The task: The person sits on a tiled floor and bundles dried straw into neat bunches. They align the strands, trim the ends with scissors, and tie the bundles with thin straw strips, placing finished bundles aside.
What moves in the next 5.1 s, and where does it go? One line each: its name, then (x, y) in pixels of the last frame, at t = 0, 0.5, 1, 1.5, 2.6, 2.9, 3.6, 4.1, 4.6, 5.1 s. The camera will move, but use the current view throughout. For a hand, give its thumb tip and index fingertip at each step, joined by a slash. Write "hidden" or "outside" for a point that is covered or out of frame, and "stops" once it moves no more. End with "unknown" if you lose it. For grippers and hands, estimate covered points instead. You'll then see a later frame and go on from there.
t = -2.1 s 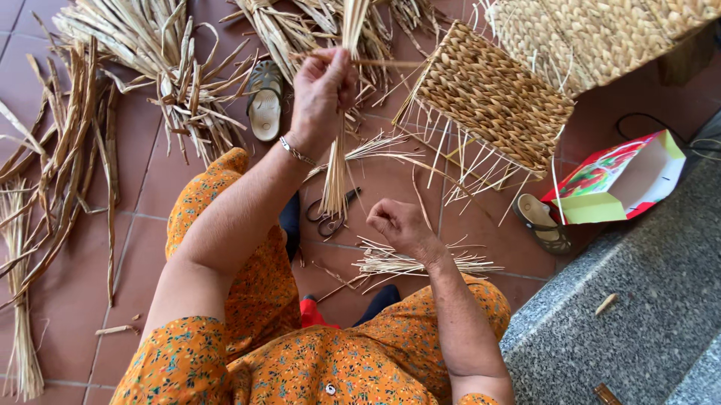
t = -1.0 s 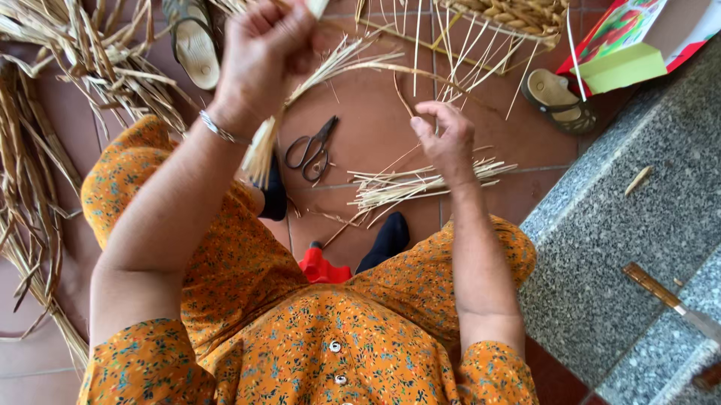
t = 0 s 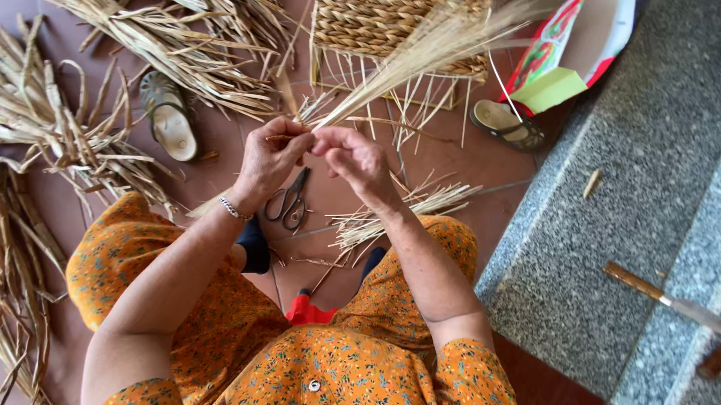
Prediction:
thick pale straw bundle: (344, 110) (360, 93) (344, 99) (343, 79) (365, 96) (351, 108) (350, 119) (344, 121) (367, 113) (379, 80)
left hand: (310, 138)/(309, 134) (322, 146)/(324, 138) (290, 135)/(294, 133) (312, 160)/(319, 121) (316, 162)/(320, 154) (309, 158)/(307, 154) (308, 155)/(307, 144) (328, 155)/(309, 159) (332, 156)/(328, 149) (375, 116)/(379, 114)
right hand: (332, 153)/(324, 140) (328, 135)/(318, 132) (306, 151)/(307, 147) (312, 151)/(311, 146) (326, 151)/(330, 141) (320, 158)/(321, 142) (346, 137)/(332, 132) (330, 147)/(321, 130) (343, 141)/(340, 126) (366, 180)/(375, 152)

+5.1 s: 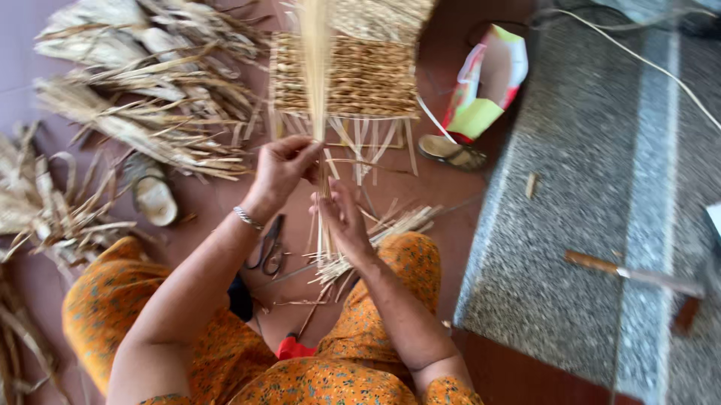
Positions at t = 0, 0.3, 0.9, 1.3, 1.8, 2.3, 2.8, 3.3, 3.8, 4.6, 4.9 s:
thick pale straw bundle: (318, 118) (465, 152) (549, 223) (545, 241) stops
thin pale straw bundle: (267, 173) (267, 173) (267, 173) (267, 173) (243, 190) (165, 163) (282, 167) (306, 173) (320, 183) (305, 177) (288, 171)
left hand: (319, 145)/(323, 144) (357, 171)/(360, 143) (285, 199)/(289, 197) (219, 210)/(223, 208) (229, 226)/(225, 218) (169, 188)/(159, 195) (270, 231)/(267, 223) (293, 221)/(307, 220) (308, 229)/(313, 238) (288, 229)/(299, 221) (283, 226)/(290, 217)
right hand: (323, 201)/(328, 178) (452, 204)/(459, 188) (529, 287)/(552, 274) (435, 201)/(436, 194) (353, 201)/(351, 193) (335, 210)/(333, 202) (295, 201)/(287, 191) (310, 200)/(302, 192) (325, 187)/(315, 195) (314, 211)/(313, 196) (300, 217)/(305, 216)

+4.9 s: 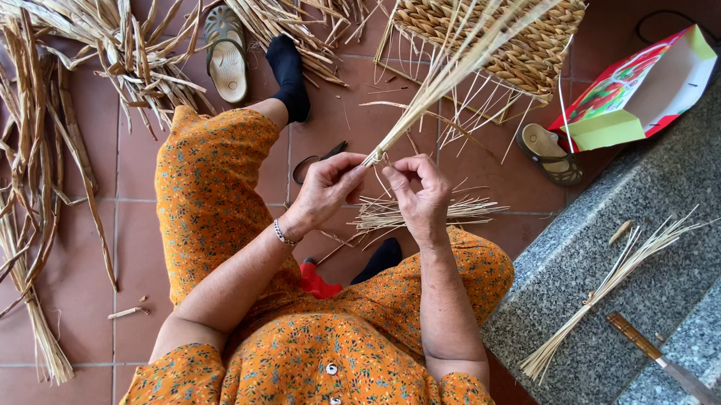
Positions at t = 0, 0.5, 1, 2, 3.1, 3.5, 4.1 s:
thin pale straw bundle: (408, 120) (421, 134) (407, 127) (419, 136) (398, 127) (408, 130) (410, 133)
right hand: (388, 172)/(393, 173) (407, 170)/(399, 195) (433, 164)/(423, 172) (392, 177)/(394, 177) (417, 154)/(416, 157) (424, 154)/(406, 145) (399, 163)/(402, 159)

